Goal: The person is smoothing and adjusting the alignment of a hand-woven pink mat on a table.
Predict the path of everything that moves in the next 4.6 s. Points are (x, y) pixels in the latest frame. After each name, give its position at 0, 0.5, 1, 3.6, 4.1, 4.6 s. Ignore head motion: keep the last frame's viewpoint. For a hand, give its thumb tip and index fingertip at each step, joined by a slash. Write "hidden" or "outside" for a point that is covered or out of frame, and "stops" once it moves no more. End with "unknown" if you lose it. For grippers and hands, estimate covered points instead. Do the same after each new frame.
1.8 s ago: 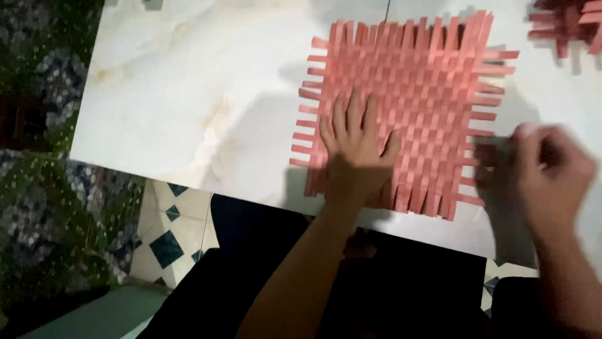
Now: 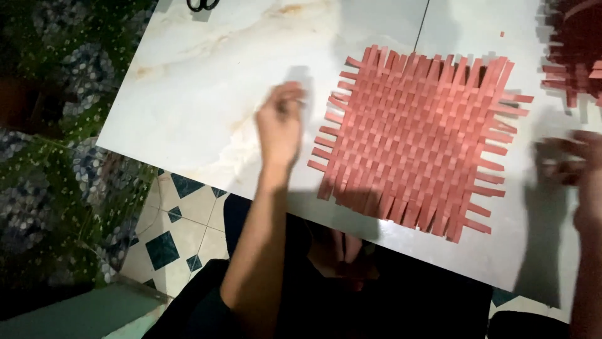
left hand: (299, 103)/(313, 101) (287, 116)/(261, 94) (288, 110)/(284, 105) unknown

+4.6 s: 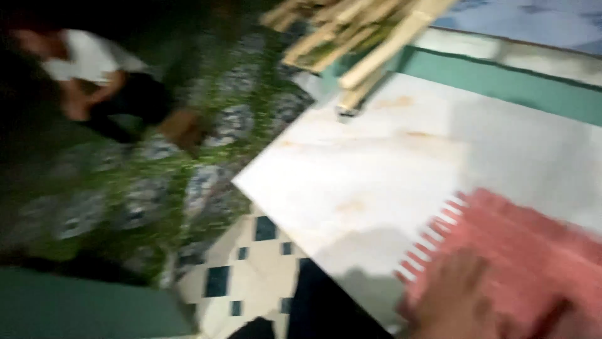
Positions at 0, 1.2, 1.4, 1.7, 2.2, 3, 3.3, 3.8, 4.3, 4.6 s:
pink woven mat: (513, 282) (508, 303) (506, 301) (503, 298) (502, 302) (502, 302) (506, 304) (507, 304) (502, 293) (504, 280)
left hand: (474, 315)/(466, 278) (494, 299)/(495, 267) (496, 299)/(494, 268) (496, 296)/(495, 263) (500, 298)/(491, 255) (505, 300)/(498, 261) (505, 304)/(501, 265) (510, 303)/(503, 262) (502, 298)/(496, 263) (492, 297)/(487, 260)
right hand: (451, 290)/(475, 272) (509, 318)/(558, 297) (510, 321)/(536, 296) (511, 315)/(567, 299) (506, 325)/(550, 301) (512, 319)/(560, 300) (518, 323)/(554, 297) (523, 325)/(550, 307) (511, 317)/(540, 298) (509, 316)/(541, 293)

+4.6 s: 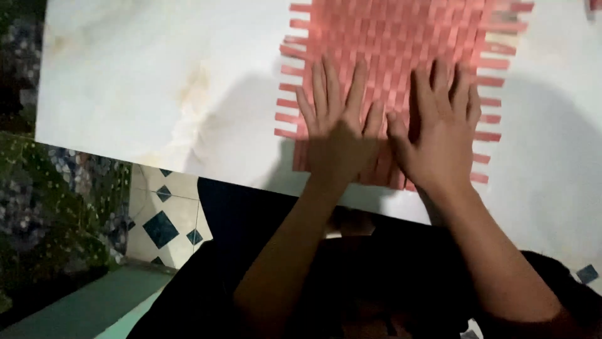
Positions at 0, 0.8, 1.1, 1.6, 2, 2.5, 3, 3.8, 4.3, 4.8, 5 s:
pink woven mat: (391, 75) (391, 101) (394, 87) (391, 81) (394, 84) (395, 79) (395, 77) (398, 76) stops
left hand: (377, 102)/(360, 63) (408, 40)/outside (408, 17)/outside (394, 17)/outside (394, 26)/outside (396, 29)/(384, 20) (397, 50)/(389, 16) (405, 45)/(393, 8) (409, 49)/(398, 0) (395, 50)/(390, 20) (391, 48)/(390, 17)
right hand: (392, 116)/(417, 70) (413, 48)/(441, 0) (413, 23)/outside (437, 23)/(445, 17) (436, 45)/(460, 7) (437, 45)/(449, 27) (439, 42)/(455, 25) (425, 43)/(447, 5) (418, 47)/(436, 19) (429, 45)/(446, 8) (427, 45)/(435, 27)

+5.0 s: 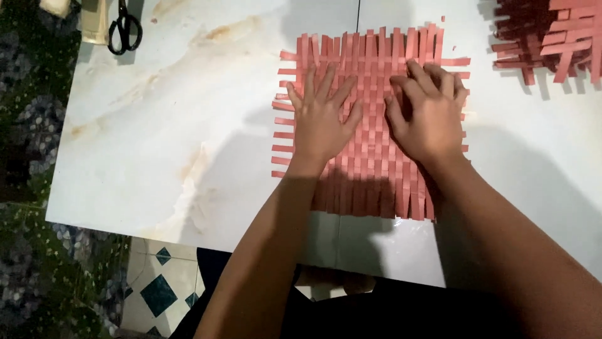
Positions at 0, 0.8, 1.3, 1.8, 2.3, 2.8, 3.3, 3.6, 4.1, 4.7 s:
pink woven mat: (370, 119) (372, 128) (366, 129) (368, 127) (369, 127) (341, 123) (353, 128) (369, 129) stops
left hand: (360, 102)/(356, 79) (360, 102)/(353, 64) (353, 107)/(353, 86) (352, 105)/(352, 83) (354, 103)/(352, 82) (349, 88)/(346, 81) (344, 102)/(340, 86) (357, 97)/(356, 77) stops

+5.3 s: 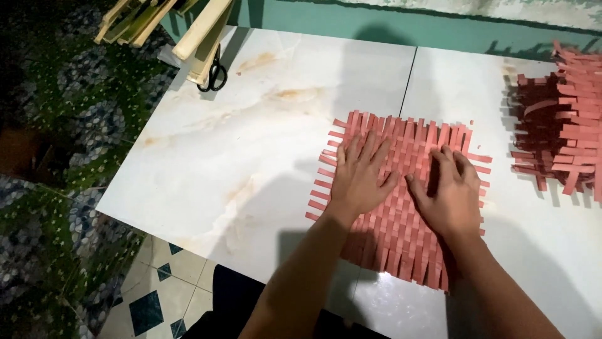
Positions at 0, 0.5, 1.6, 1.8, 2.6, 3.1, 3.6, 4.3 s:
right hand: (411, 177)/(435, 154) (406, 179)/(445, 143) (405, 177)/(436, 146) (406, 178)/(433, 147) (403, 177)/(435, 145) (410, 181)/(439, 149) (410, 181)/(440, 147) (409, 180)/(435, 149)

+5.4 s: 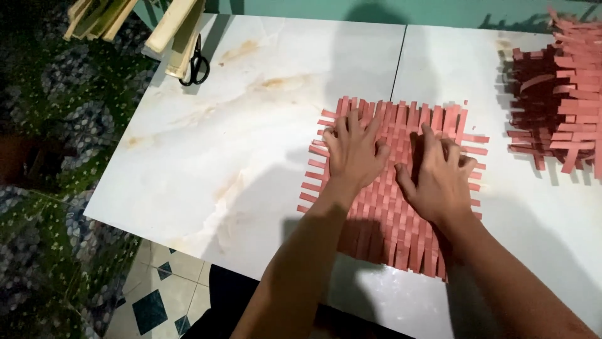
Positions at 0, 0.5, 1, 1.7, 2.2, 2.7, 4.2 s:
left hand: (382, 146)/(376, 131) (383, 146)/(376, 130) (381, 146)/(372, 135) (388, 139)/(374, 121) (387, 139)/(371, 124) (386, 139)/(371, 124) (334, 163)/(345, 163)
right hand: (400, 165)/(425, 125) (397, 161)/(421, 119) (398, 159)/(421, 119) (396, 154)/(424, 115) (397, 155)/(420, 122) (398, 155)/(421, 122) (413, 183)/(417, 147)

